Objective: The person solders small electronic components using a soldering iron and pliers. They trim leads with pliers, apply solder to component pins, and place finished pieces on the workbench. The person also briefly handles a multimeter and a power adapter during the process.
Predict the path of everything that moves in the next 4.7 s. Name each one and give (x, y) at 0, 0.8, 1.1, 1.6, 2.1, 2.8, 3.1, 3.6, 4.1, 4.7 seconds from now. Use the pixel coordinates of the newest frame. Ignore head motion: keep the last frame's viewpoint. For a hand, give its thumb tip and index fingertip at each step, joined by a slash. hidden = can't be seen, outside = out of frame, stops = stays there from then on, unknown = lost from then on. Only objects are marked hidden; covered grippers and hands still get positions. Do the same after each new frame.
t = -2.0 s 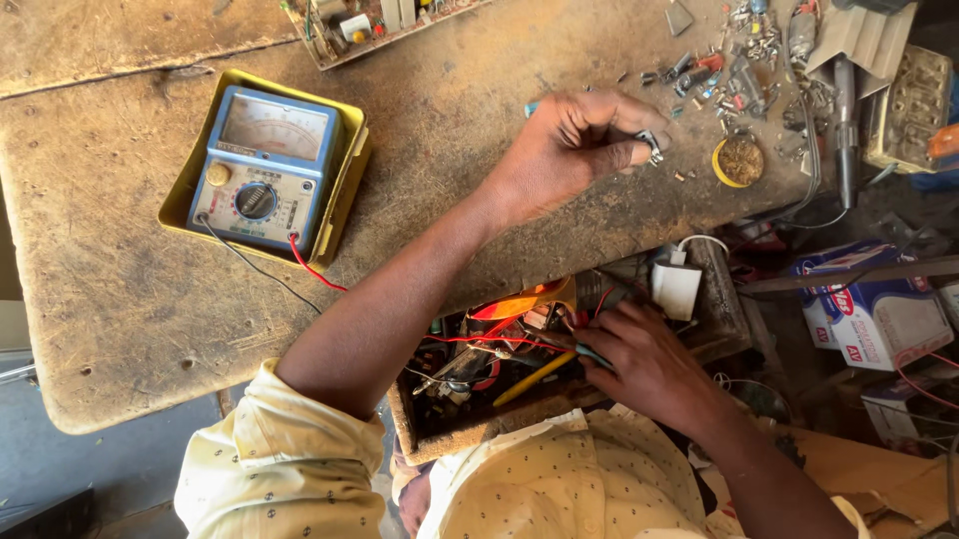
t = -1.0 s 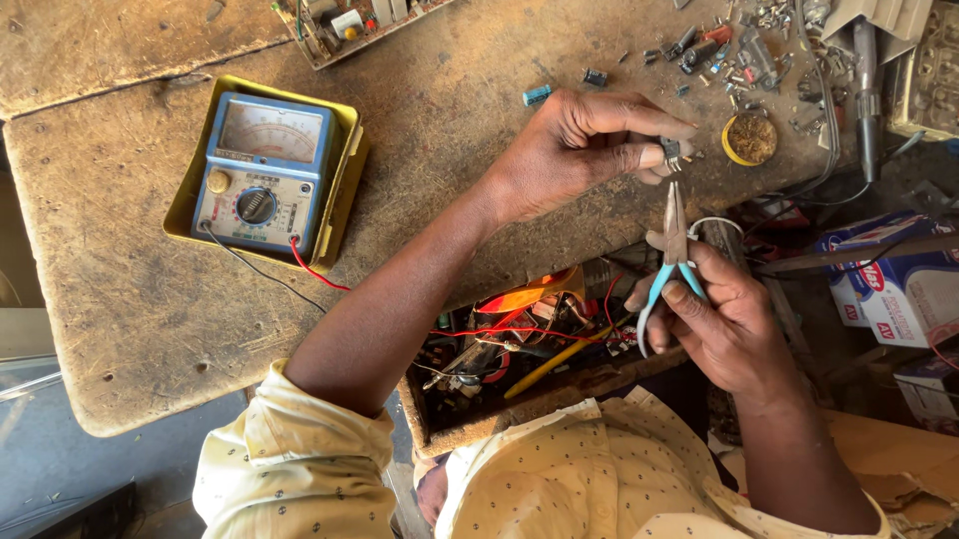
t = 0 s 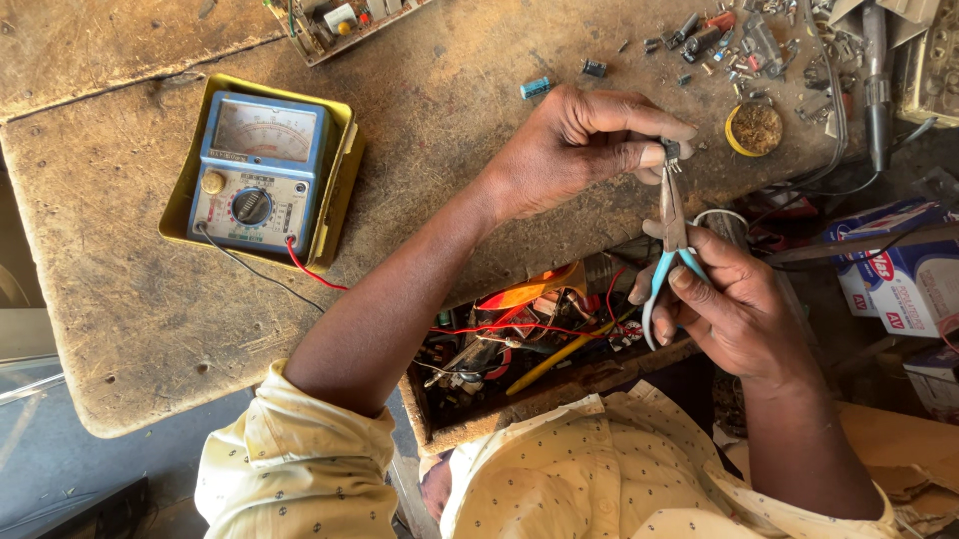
left hand: (658, 160)/(692, 134) (658, 165)/(690, 140) (657, 161)/(686, 140) (651, 158)/(681, 132) (656, 161)/(686, 136) (653, 164)/(679, 143) (651, 160)/(677, 142) (643, 160)/(680, 137) (653, 159)/(669, 146) (657, 169)/(670, 160)

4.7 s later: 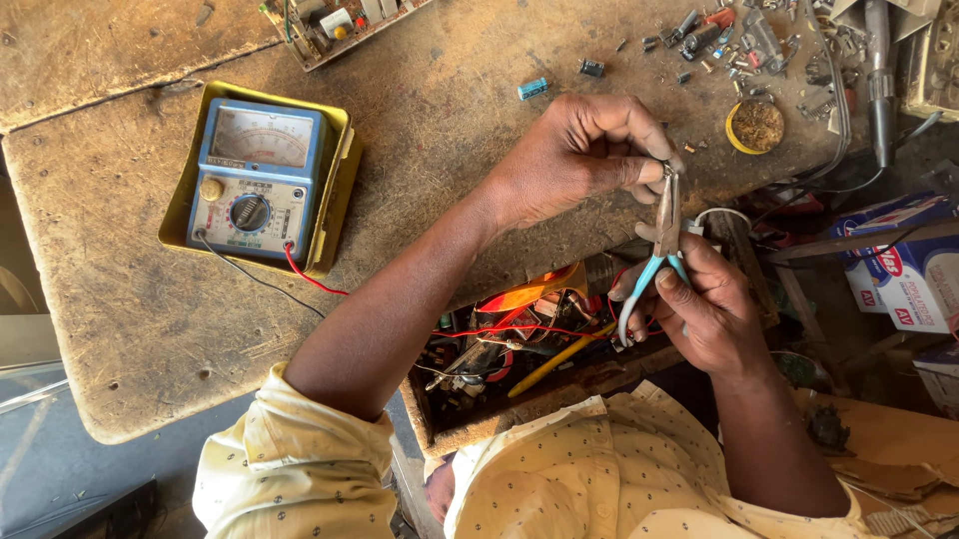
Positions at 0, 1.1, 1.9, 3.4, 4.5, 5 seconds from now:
needle-nose pliers with light blue handles: (665, 252) (665, 246) (659, 249) (692, 273) (666, 271) (668, 267)
left hand: (656, 172)/(669, 163) (653, 178)/(664, 169) (652, 181)/(654, 176) (658, 172)/(685, 156) stops
right hand: (668, 272)/(643, 229) (666, 263)/(642, 222) (664, 262)/(628, 225) (693, 290)/(665, 256) (668, 289)/(639, 259) (673, 283)/(639, 251)

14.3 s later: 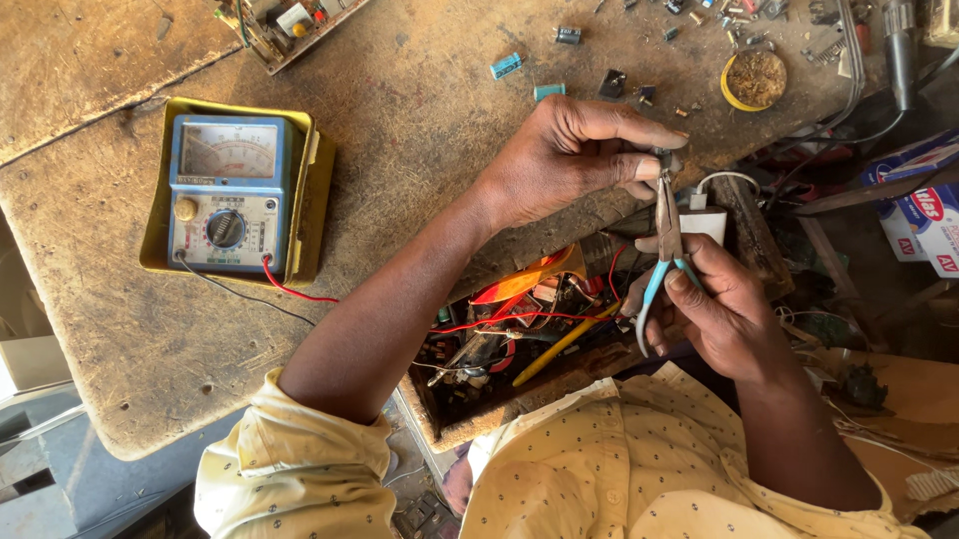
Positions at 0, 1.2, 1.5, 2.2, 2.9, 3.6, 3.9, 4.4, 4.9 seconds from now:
needle-nose pliers with light blue handles: (670, 256) (669, 249) (664, 244) (669, 236) (670, 240) (715, 246) (694, 245) (678, 243) (674, 239)
right hand: (675, 272)/(641, 246) (671, 266)/(644, 234) (667, 261)/(637, 227) (666, 251)/(637, 220) (673, 250)/(641, 238) (718, 259)/(682, 222) (689, 258)/(665, 225) (681, 257)/(648, 230) (680, 253)/(640, 225)

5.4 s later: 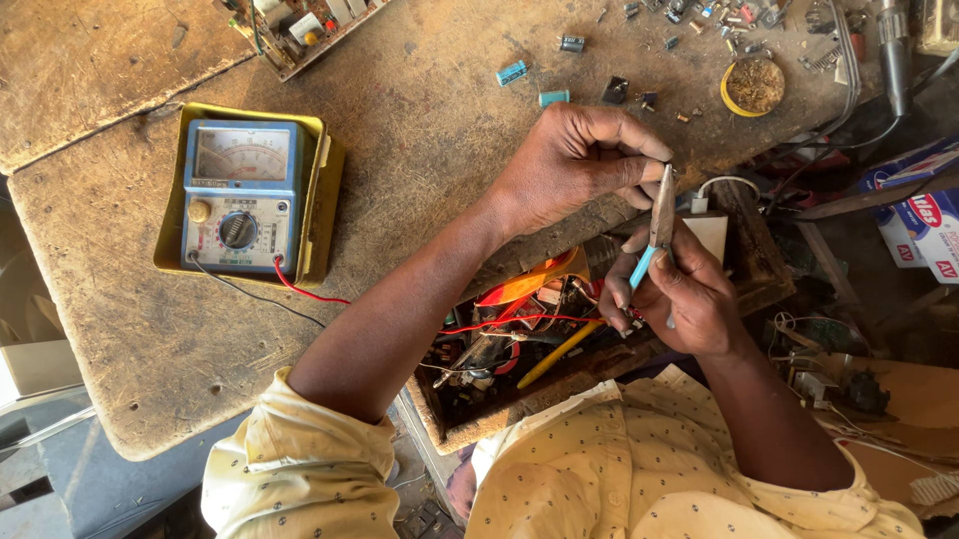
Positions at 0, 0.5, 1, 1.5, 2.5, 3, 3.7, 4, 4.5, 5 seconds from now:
needle-nose pliers with light blue handles: (658, 246) (709, 252) (692, 259) (670, 250) (664, 243) (662, 243) (676, 247) (669, 245) stops
left hand: (651, 171)/(668, 160) (658, 161)/(670, 149) (652, 162)/(684, 147) (658, 157)/(685, 139) (650, 157)/(680, 136) stops
right hand: (664, 254)/(630, 245) (701, 265)/(687, 233) (684, 275)/(668, 247) (667, 265)/(650, 241) (660, 256)/(643, 230) stops

